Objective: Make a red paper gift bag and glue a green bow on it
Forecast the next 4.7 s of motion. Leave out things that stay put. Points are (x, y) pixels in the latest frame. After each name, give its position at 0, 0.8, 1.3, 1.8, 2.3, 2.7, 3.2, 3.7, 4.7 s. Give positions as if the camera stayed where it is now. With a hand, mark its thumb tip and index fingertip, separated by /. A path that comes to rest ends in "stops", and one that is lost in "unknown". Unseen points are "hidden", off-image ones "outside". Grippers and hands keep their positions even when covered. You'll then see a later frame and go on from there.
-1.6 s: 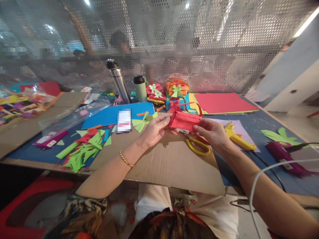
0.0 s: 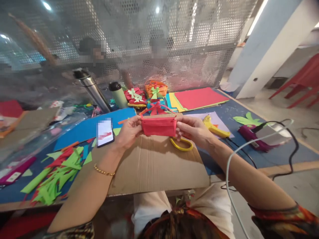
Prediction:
red paper gift bag: (159, 126) (160, 126) (159, 129) (147, 132) (150, 137) (150, 136) (150, 133) (152, 128) (161, 125)
left hand: (151, 125)/(147, 122) (148, 119)/(153, 120) (152, 125)/(154, 125) (143, 125)/(153, 124) (144, 129)/(154, 123) (144, 129)/(154, 123) (145, 127)/(154, 125) (144, 126)/(148, 123) (155, 124)/(158, 126)
right hand: (176, 123)/(172, 126) (171, 124)/(170, 123) (173, 131)/(174, 129) (177, 132)/(172, 133) (172, 143)/(170, 147) (169, 145)/(165, 147) (169, 139)/(168, 142) (175, 127)/(171, 130) (174, 124)/(172, 124)

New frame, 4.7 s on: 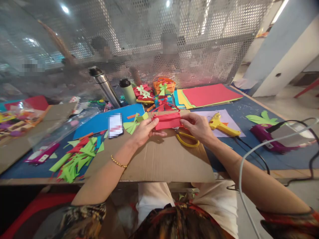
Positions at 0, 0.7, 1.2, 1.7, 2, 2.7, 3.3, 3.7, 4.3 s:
red paper gift bag: (167, 121) (176, 121) (166, 107) stops
green paper bow: (133, 123) (133, 123) (133, 123) (133, 123) (138, 130) (150, 144) (155, 138) (153, 144) (163, 145)
scissors with red and yellow handles: (182, 135) (182, 135) (182, 135) (182, 135) (182, 135) (182, 135) (178, 123) (185, 116) (185, 116)
left hand: (161, 119)/(164, 121) (167, 122)/(167, 125) (177, 138)/(178, 140) (144, 121)/(149, 122) (139, 126)/(139, 129) (144, 139)/(145, 142) (159, 147)/(162, 138) (149, 129)/(153, 126) (154, 152)/(154, 152)
right hand: (181, 119)/(178, 120) (179, 116)/(181, 109) (167, 104)/(169, 100) (176, 111)/(175, 110) (184, 120)/(183, 121) (187, 117)/(186, 121) (179, 122)/(180, 120) (213, 122)/(217, 127) unknown

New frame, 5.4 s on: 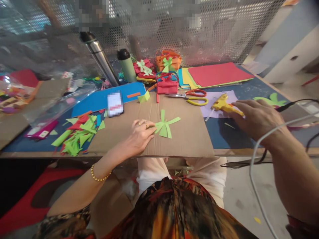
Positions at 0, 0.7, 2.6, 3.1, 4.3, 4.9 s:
green paper bow: (164, 125) (167, 125) (170, 129) stops
yellow hot glue gun: (225, 106) (219, 104) hidden (187, 116) stops
left hand: (151, 133)/(157, 131) (156, 134)/(163, 130) (163, 123)/(167, 116) (163, 123)/(165, 117) (163, 123)/(164, 119) (162, 120)/(163, 118)
right hand: (226, 110)/(226, 107) (218, 111)/(223, 107) unknown

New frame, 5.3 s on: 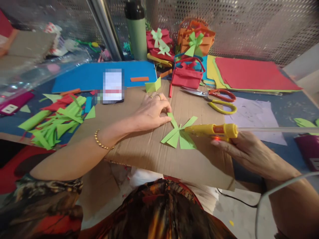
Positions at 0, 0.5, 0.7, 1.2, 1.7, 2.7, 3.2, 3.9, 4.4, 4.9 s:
left hand: (169, 117)/(167, 114) (168, 113)/(170, 116) (172, 114)/(173, 119) (173, 120)/(178, 123) (173, 120)/(175, 123) (176, 126)/(174, 130) (177, 126)/(174, 129) (178, 126)/(173, 130) stops
right hand: (213, 142)/(220, 149) (213, 143)/(216, 146) (213, 143)/(215, 147) (213, 143)/(215, 148) (213, 141)/(218, 149) (211, 140)/(211, 144) stops

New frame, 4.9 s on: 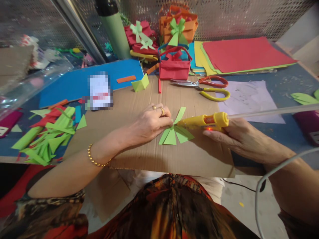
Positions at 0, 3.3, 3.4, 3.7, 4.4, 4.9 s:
left hand: (170, 123)/(170, 128) (166, 124)/(168, 133) (166, 124)/(168, 133) (166, 124)/(166, 133) (162, 117)/(172, 124) (177, 113)/(177, 116)
right hand: (203, 132)/(207, 136) (205, 130)/(212, 137) (205, 129)/(213, 137) (202, 131)/(209, 138) (202, 132)/(216, 140) (204, 133)/(217, 141)

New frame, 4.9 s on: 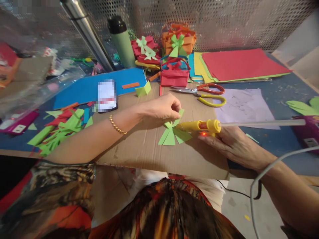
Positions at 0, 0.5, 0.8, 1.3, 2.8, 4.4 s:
yellow hot glue gun: (201, 126) (202, 128) (203, 129) (210, 127) (207, 128) hidden
left hand: (176, 117)/(175, 120) (173, 121)/(178, 126) (165, 119)/(177, 127) (166, 119)/(178, 128) (165, 124)/(169, 123) (164, 110)/(167, 111)
right hand: (198, 135)/(213, 143) (200, 137)/(209, 143) (201, 137)/(203, 140) (203, 136)/(210, 143) (202, 136)/(209, 142) unknown

